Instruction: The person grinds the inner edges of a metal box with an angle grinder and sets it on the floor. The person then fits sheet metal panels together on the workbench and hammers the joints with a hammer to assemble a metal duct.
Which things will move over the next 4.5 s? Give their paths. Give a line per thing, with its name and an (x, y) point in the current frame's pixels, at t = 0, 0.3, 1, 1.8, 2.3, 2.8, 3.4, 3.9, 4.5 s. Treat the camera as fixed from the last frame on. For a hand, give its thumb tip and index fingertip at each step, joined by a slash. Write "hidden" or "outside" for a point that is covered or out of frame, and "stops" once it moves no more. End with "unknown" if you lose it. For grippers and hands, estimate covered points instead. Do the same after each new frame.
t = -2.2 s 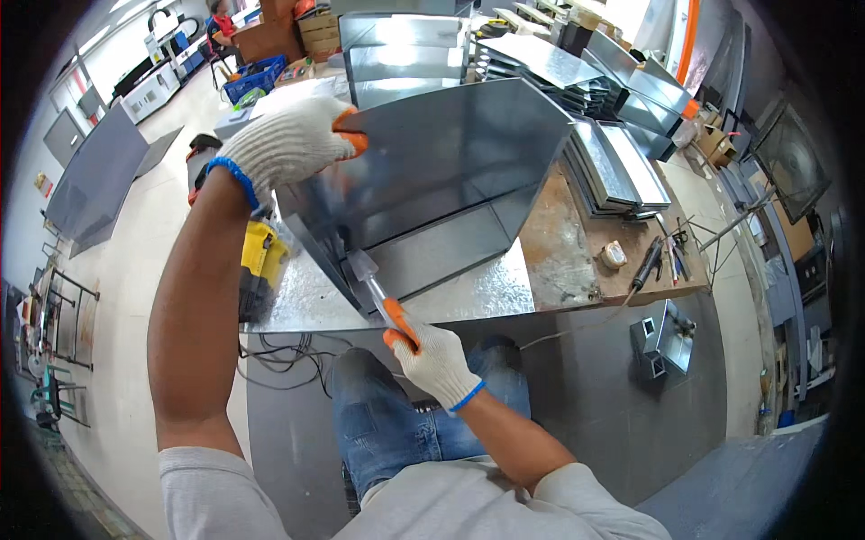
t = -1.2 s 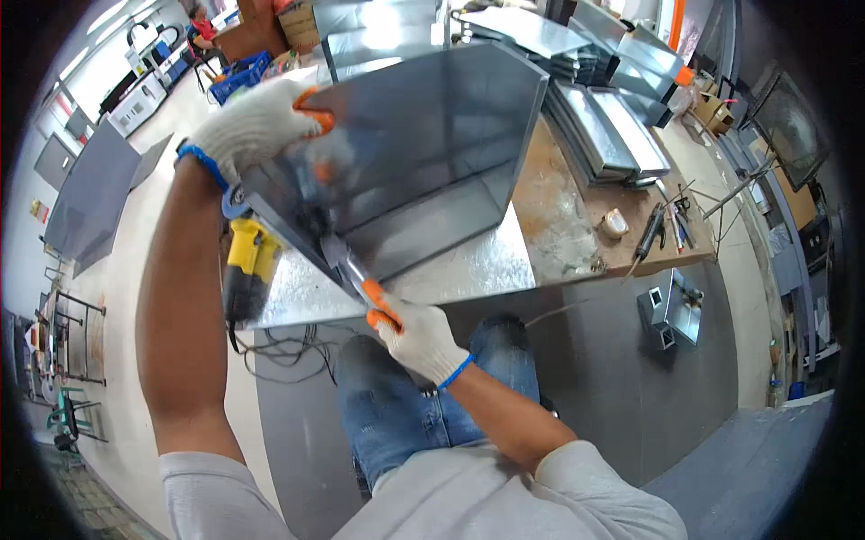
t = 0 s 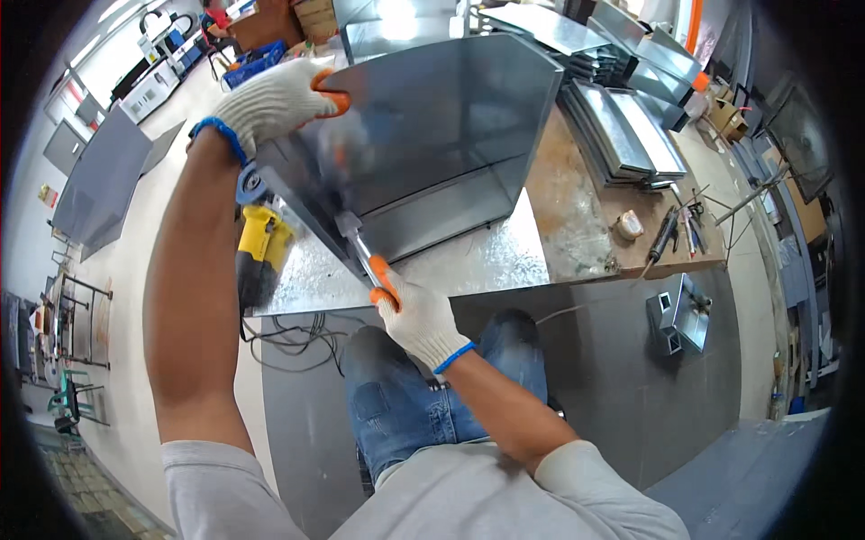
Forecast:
open sheet metal duct box: (412, 151) (412, 144) (412, 148) (414, 147) (410, 149) (404, 142) (401, 140) (401, 137) (408, 143)
steel claw hammer: (374, 273) (421, 280) (489, 224) (373, 261) (374, 266) (378, 269) (496, 382) (387, 267) (477, 233)
left hand: (340, 108)/(330, 106) (332, 108)/(320, 105) (334, 114)/(323, 103) (334, 112)/(324, 106) (334, 126)/(326, 118) (330, 103)/(317, 100) (341, 115)/(325, 112) (326, 110)/(308, 110) (329, 116)/(315, 111)
right hand: (384, 305)/(376, 269) (428, 304)/(425, 266) (502, 241)/(509, 207) (381, 292)/(378, 252) (380, 293)/(380, 264) (378, 282)/(378, 250) (488, 407)/(485, 371) (395, 308)/(395, 253) (472, 244)/(480, 208)

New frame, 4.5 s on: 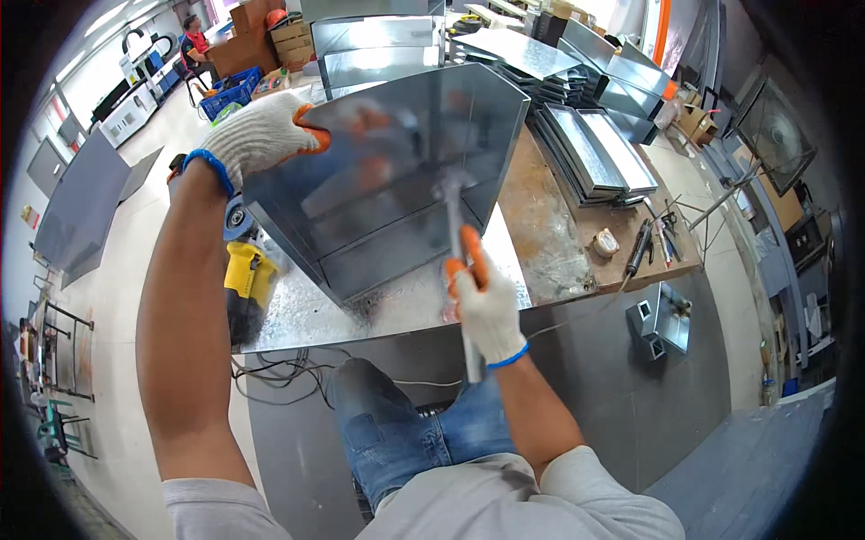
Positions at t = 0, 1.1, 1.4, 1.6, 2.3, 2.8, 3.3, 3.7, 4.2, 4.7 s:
open sheet metal duct box: (389, 175) (400, 183) (392, 153) (395, 150) (377, 192) (389, 199) (455, 214) (445, 207) (428, 221) (403, 220)
steel claw hammer: (461, 263) (501, 431) (502, 425) (504, 424) (500, 427) (496, 425) (494, 426) (504, 427) (572, 383) (631, 283)
left hand: (313, 151)/(298, 145) (330, 152)/(307, 134) (292, 165)/(287, 155) (297, 202)/(292, 187) (308, 246)/(313, 237) (318, 278)/(291, 251) (526, 196)/(515, 92) (497, 175)/(488, 95) (515, 206)/(499, 112) (548, 223)/(506, 125)
right hand: (457, 274)/(463, 238) (501, 446)/(494, 413) (502, 440)/(497, 412) (502, 435)/(496, 408) (496, 434)/(486, 409) (497, 436)/(485, 410) (499, 438)/(484, 411) (508, 435)/(489, 412) (572, 406)/(561, 370) (619, 320)/(623, 262)

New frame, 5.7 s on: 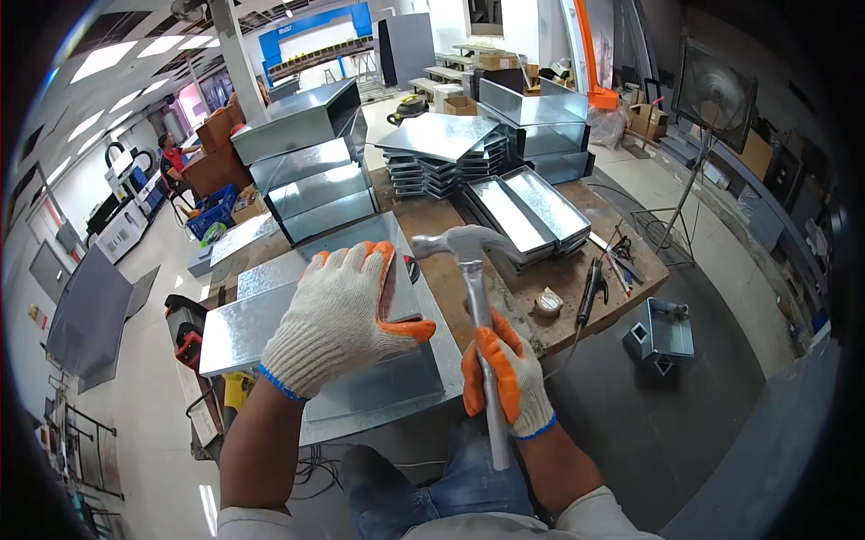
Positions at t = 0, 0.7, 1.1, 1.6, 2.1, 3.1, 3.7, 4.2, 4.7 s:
open sheet metal duct box: (338, 344) (346, 348) (348, 350) (364, 351) (373, 341) (369, 342) (342, 350) stops
steel claw hammer: (482, 324) (493, 376) (515, 368) (486, 397) (480, 390) (478, 387) (488, 379) (494, 319) (536, 348)
left hand: (437, 335)/(379, 262) (419, 344)/(375, 261) (413, 346)/(377, 261) (409, 336)/(378, 258) (398, 335)/(374, 251) (401, 333)/(369, 252) (407, 338)/(378, 262) (419, 341)/(377, 255) (385, 338)/(372, 261)
right hand: (485, 336)/(471, 310) (498, 402)/(486, 358) (507, 395)/(495, 357) (482, 385)/(472, 386) (474, 378)/(465, 382) (474, 373)/(466, 382) (483, 369)/(472, 371) (491, 327)/(474, 301) (547, 394)/(522, 306)

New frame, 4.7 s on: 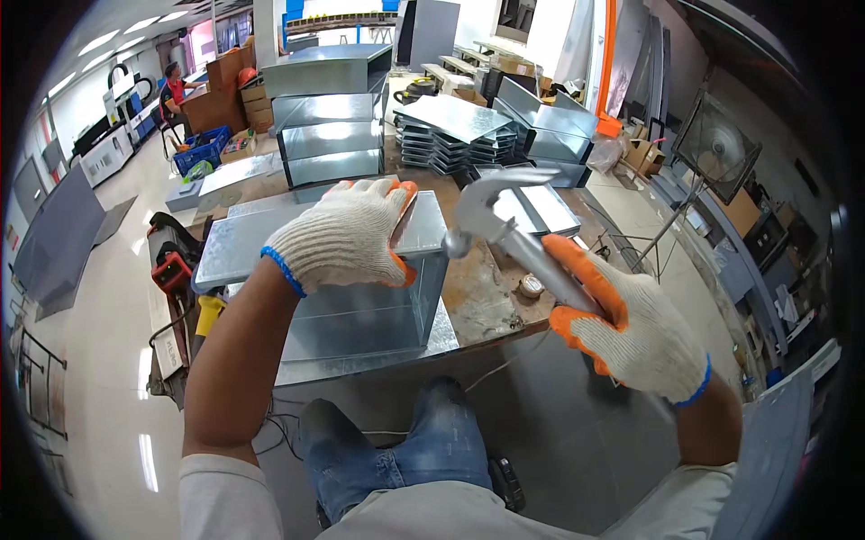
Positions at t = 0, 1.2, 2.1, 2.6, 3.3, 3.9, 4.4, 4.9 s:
open sheet metal duct box: (338, 283) (342, 285) (384, 293) (418, 293) (417, 294) (415, 296) stops
steel claw hammer: (561, 281) (592, 270) (462, 397) (392, 397) (396, 397) (401, 394) (392, 398) (397, 392)
left hand: (401, 273)/(400, 201) (395, 266)/(389, 206) (427, 268)/(447, 223) (441, 270)/(445, 252) (435, 266)/(444, 243) stops
right hand: (567, 319)/(551, 246) (581, 304)/(586, 244) (456, 419)/(462, 384) (391, 415)/(398, 392) (401, 409)/(408, 388) (395, 409)/(401, 386) (392, 413)/(397, 391) (401, 406)/(409, 383)

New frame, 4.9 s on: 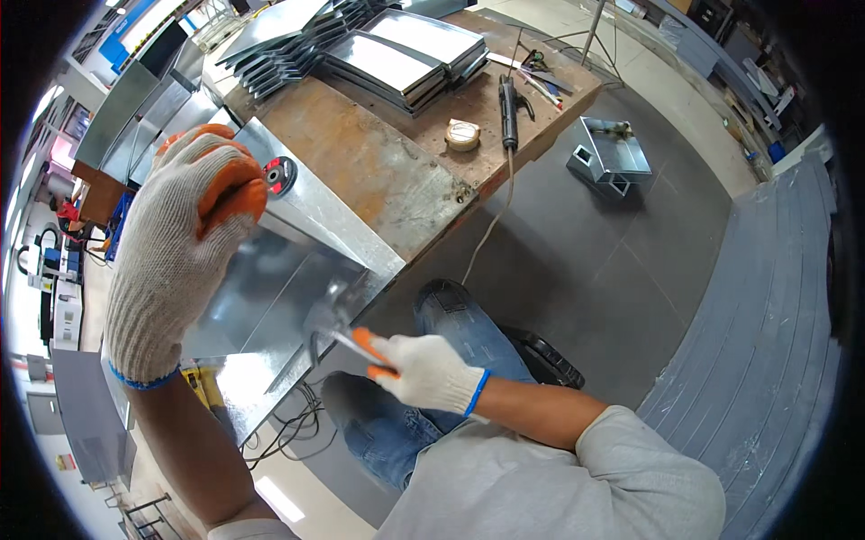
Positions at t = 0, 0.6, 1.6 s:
open sheet metal duct box: (257, 290) (268, 288) (277, 265)
steel claw hammer: (370, 354) (432, 352) (425, 341)
right hand: (383, 367)/(378, 335) (442, 373)/(431, 332) (438, 368)/(425, 321)

